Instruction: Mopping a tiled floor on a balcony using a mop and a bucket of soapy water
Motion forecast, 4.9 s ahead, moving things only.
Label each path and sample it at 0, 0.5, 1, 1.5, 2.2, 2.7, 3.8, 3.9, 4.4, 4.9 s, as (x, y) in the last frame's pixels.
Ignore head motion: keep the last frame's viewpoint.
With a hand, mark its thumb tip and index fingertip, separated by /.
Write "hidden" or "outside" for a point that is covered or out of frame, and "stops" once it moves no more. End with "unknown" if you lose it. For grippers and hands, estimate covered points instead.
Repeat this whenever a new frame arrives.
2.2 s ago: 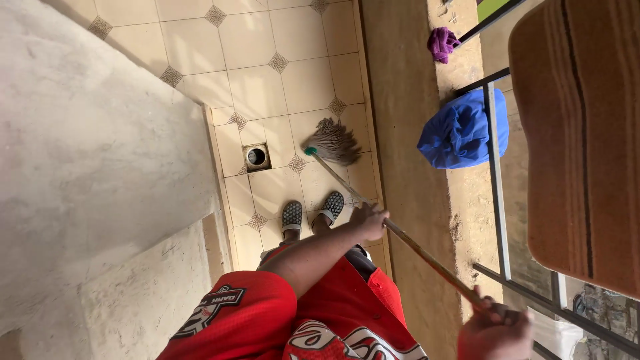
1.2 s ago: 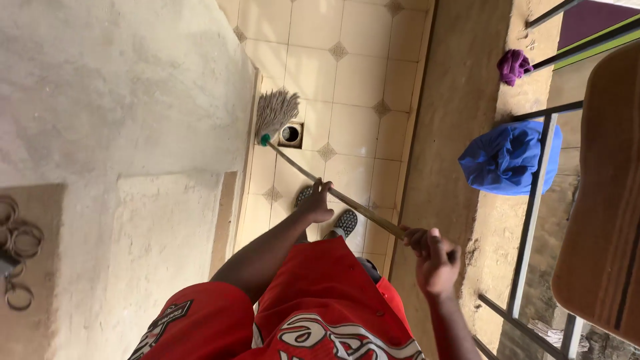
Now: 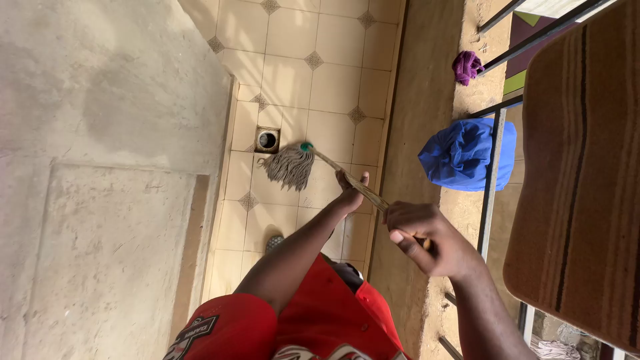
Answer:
string mop with long handle: (340, 170) (350, 193) (342, 251) (299, 237) (277, 289) (305, 310) (353, 341) (336, 333) (249, 305) (216, 353)
left hand: (367, 170)/(340, 171) (369, 233)/(365, 201) (361, 298)/(362, 274) (316, 275)/(317, 259) (301, 296)/(294, 269) (342, 280)/(329, 259) outside outside/(355, 353) (270, 321)/(278, 304) (267, 355)/(275, 330)
right hand: (389, 225)/(419, 249) (385, 305)/(383, 327) outside outside outside outside outside outside outside outside

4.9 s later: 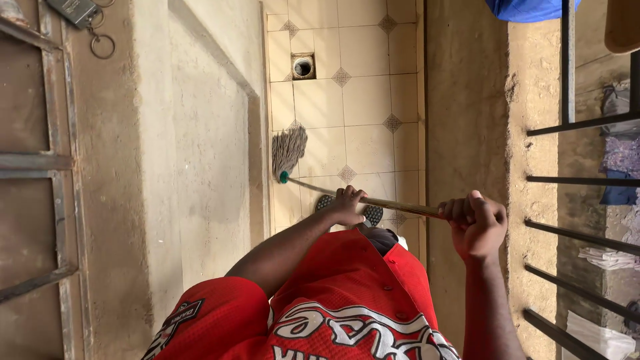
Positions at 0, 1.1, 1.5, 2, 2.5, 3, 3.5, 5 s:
string mop with long handle: (327, 192) (375, 189) (413, 165) (434, 198) (410, 226) (365, 221) (352, 237) (413, 268)
left hand: (363, 218)/(364, 198) (393, 187)/(378, 177) (433, 184)/(409, 164) (446, 227)/(435, 204) (430, 256)/(426, 242) (379, 240)/(377, 227) (369, 241)/(363, 231) (443, 288)/(438, 274)
right hand: (467, 193)/(470, 224) (469, 255)/(502, 263) (504, 233)/(510, 259) (520, 302)/(505, 323) (546, 353)/outside (474, 319)/(459, 338) (469, 292)/(472, 318) outside

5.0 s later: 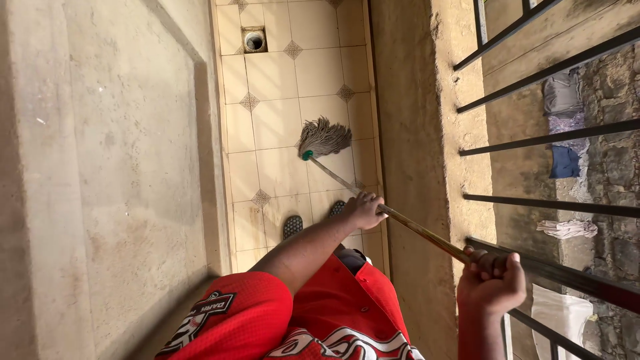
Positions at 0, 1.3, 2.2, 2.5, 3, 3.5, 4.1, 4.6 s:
string mop with long handle: (349, 187) (359, 187) (394, 279) (375, 285) (357, 171) (328, 138) (293, 245) (305, 308)
left hand: (385, 215)/(381, 206) (395, 200)/(375, 189) (409, 319)/(408, 297) (398, 336)/(396, 321) (360, 199)/(365, 193) (341, 165)/(351, 158) (327, 245)/(325, 236) (316, 300)/(305, 296)
right hand: (505, 261)/(497, 279) (456, 242)/(465, 273) outside unknown

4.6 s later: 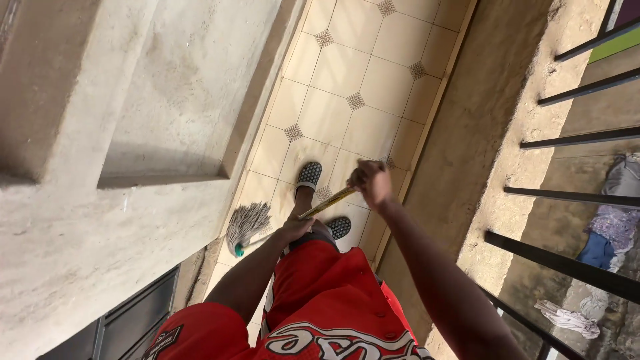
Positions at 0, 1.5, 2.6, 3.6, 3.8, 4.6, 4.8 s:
string mop with long handle: (310, 212) (384, 227) (307, 262) (347, 355) (341, 342) (295, 308) (285, 330)
left hand: (317, 222)/(306, 219) (403, 263)/(400, 251) (333, 265)/(327, 253) outside outside (306, 314)/(305, 298) (303, 323)/(298, 308)
right hand: (356, 161)/(364, 180) outside outside outside outside outside outside

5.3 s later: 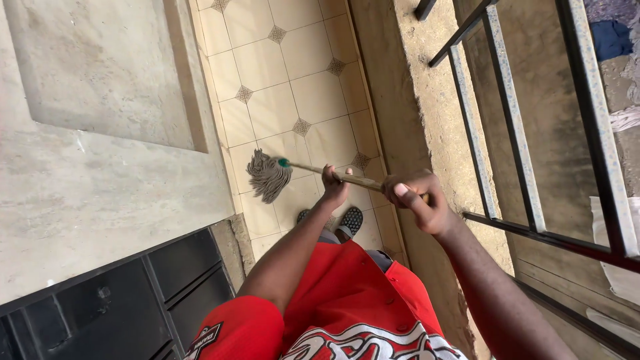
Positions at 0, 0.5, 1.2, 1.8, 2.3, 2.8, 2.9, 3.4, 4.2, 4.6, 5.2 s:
string mop with long handle: (318, 170) (374, 185) (285, 214) (332, 152) (362, 146) (355, 199) (338, 192) (266, 179) (283, 259) (268, 235) (327, 229)
left hand: (352, 172)/(337, 170) (409, 211)/(398, 203) (323, 231)/(317, 223) (362, 166)/(348, 153) (383, 177)/(389, 157) (377, 226)/(384, 218) (357, 218)/(365, 210) (299, 196)/(296, 180) (303, 253)/(290, 258) (292, 200)/(292, 205) (378, 237)/(368, 221)
right hand: (390, 184)/(416, 212) (460, 288)/(460, 313) (436, 276)/(426, 298) (444, 206)/(441, 231) (434, 246)/(427, 264) (476, 325)/(452, 345) (441, 303)/(425, 315) (340, 226)/(337, 254) (265, 215)/(279, 240) (278, 200)/(312, 217) (399, 350)/outside

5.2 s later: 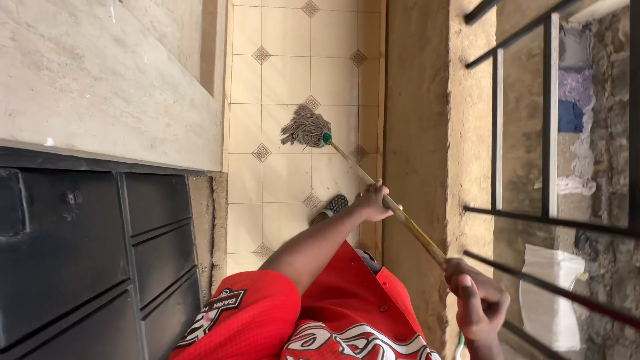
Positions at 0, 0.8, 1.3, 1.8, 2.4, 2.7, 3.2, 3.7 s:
string mop with long handle: (367, 178) (294, 260) (391, 246) (431, 256) (368, 304) (343, 262) (311, 289) (323, 305)
left hand: (400, 206)/(386, 193) (320, 267)/(311, 256) (393, 249)/(380, 236) (415, 272)/(419, 254) (368, 344)/(374, 328) (341, 284)/(349, 272) (326, 308)/(327, 290) (346, 297)/(332, 279)
right hand: (464, 277)/(464, 301) (397, 338)/outside outside outside outside outside outside outside

